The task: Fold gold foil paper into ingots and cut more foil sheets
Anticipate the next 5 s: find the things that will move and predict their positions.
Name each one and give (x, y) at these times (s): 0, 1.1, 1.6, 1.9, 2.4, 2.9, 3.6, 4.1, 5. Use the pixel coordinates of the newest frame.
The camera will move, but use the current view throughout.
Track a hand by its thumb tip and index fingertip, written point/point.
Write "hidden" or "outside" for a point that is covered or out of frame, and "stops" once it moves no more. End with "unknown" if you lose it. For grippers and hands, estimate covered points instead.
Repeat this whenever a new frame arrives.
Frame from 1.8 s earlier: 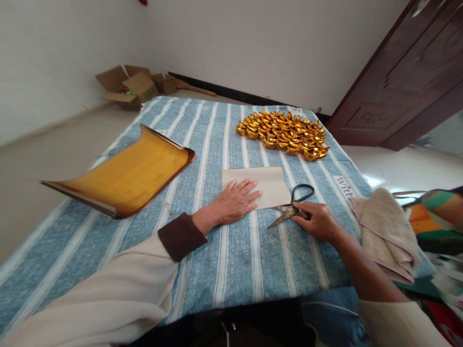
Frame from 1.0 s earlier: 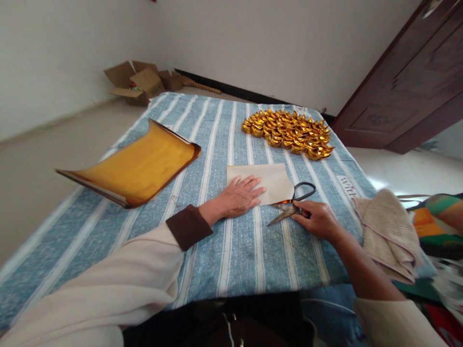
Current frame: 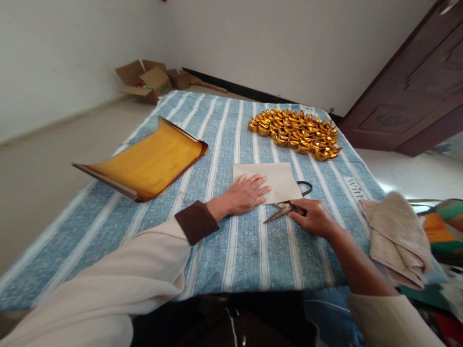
black-handled scissors: (288, 208) (290, 212) (289, 213) (283, 210) (282, 211) (278, 210) (275, 210) (274, 211) (270, 213)
right hand: (291, 213)/(291, 213) (292, 216)/(289, 211) (291, 216)/(289, 211) (285, 214)/(284, 210) (285, 216)/(282, 209) (280, 214)/(279, 212) (278, 215)/(277, 212) (276, 214)/(275, 212) (272, 217)/(272, 216)

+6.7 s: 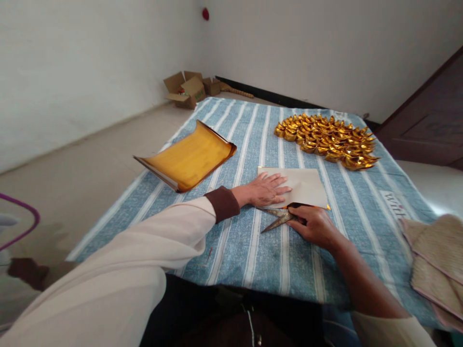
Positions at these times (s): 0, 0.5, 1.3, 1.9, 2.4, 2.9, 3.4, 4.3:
black-handled scissors: (287, 217) (292, 218) (373, 206) (367, 207) stops
gold foil sheet with white backing: (291, 188) (290, 187) (290, 186) (299, 177) (321, 184) (345, 196) (314, 212) (291, 213)
curled gold foil half-sheet: hidden hidden (315, 184) (315, 184) (315, 184) (284, 182) (258, 140) (256, 144)
right hand: (288, 219)/(290, 221) (295, 223)/(294, 221) (364, 205)/(368, 207) (340, 196)/(342, 193) (333, 190)/(333, 179) (361, 193)/(362, 187) (329, 193)/(330, 194) (311, 207)/(318, 190)

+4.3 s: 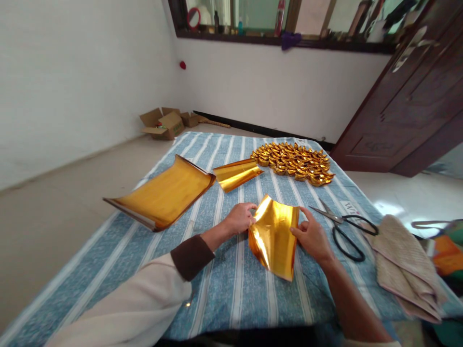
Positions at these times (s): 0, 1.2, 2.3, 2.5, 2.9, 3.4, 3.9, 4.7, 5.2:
gold foil sheet with white backing: (275, 236) (268, 227) (267, 217) stops
left hand: (254, 224)/(261, 213) (243, 243)/(256, 243) (275, 248)/(278, 224) (276, 251)/(275, 225) (274, 252)/(274, 226) (277, 247)/(275, 225) stops
right hand: (291, 228)/(295, 210) (286, 239)/(281, 240) (283, 219)/(284, 213) (283, 219)/(283, 217) (283, 217)/(284, 218) stops

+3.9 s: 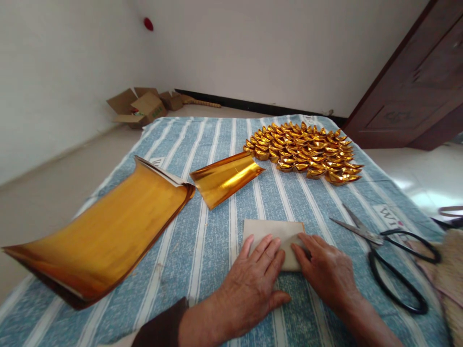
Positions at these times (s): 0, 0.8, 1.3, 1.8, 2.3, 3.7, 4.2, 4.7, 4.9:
left hand: (289, 301)/(285, 256) (287, 297)/(286, 255) (289, 295)/(287, 256) (289, 295)/(287, 256) (287, 296)/(285, 256) (293, 301)/(286, 257) (293, 300)/(288, 253) (294, 321)/(284, 251) (294, 324)/(283, 250)
right hand: (297, 243)/(297, 240) (298, 242)/(297, 241) (300, 242)/(297, 242) (301, 242)/(298, 247) (301, 243)/(297, 246) (300, 246)/(300, 251) (294, 252)/(288, 252) (289, 255)/(289, 252) (287, 257)/(289, 249)

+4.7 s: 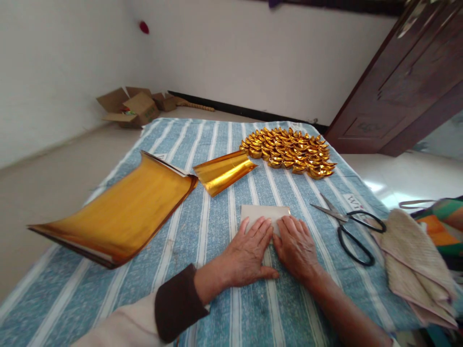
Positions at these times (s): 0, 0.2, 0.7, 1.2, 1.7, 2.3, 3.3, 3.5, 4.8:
left hand: (279, 277)/(273, 230) (279, 279)/(272, 229) (279, 285)/(280, 235) (278, 284)/(280, 238) unknown
right hand: (277, 231)/(277, 230) (275, 234)/(277, 228) (286, 236)/(279, 222) (301, 237)/(292, 225) (274, 262)/(276, 238) (272, 262)/(275, 236) (271, 262)/(274, 235) (271, 262)/(274, 235) (341, 224)/(339, 228)

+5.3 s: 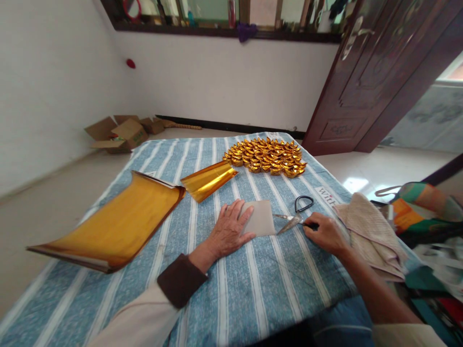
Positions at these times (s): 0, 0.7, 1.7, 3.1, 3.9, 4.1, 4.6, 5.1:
black-handled scissors: (296, 220) (293, 225) (292, 225) (292, 215) (288, 220) (286, 219) (284, 213) (290, 207)
gold foil sheet with white backing: (252, 219) (252, 219) (249, 216) (247, 214) (246, 216) (246, 215) (246, 211) (246, 210)
left hand: (252, 234)/(252, 209) (252, 233)/(251, 208) (251, 229)/(253, 208) (252, 231)/(258, 217) (255, 231)/(259, 217) (256, 229)/(260, 217) (257, 224)/(262, 214) (256, 225)/(262, 214)
right hand: (305, 225)/(305, 229) (304, 230)/(304, 233) (302, 230)/(302, 234) (304, 220)/(303, 223) (298, 224)/(297, 228) (297, 223)/(296, 227) (294, 217)/(293, 220) (302, 212)/(301, 215)

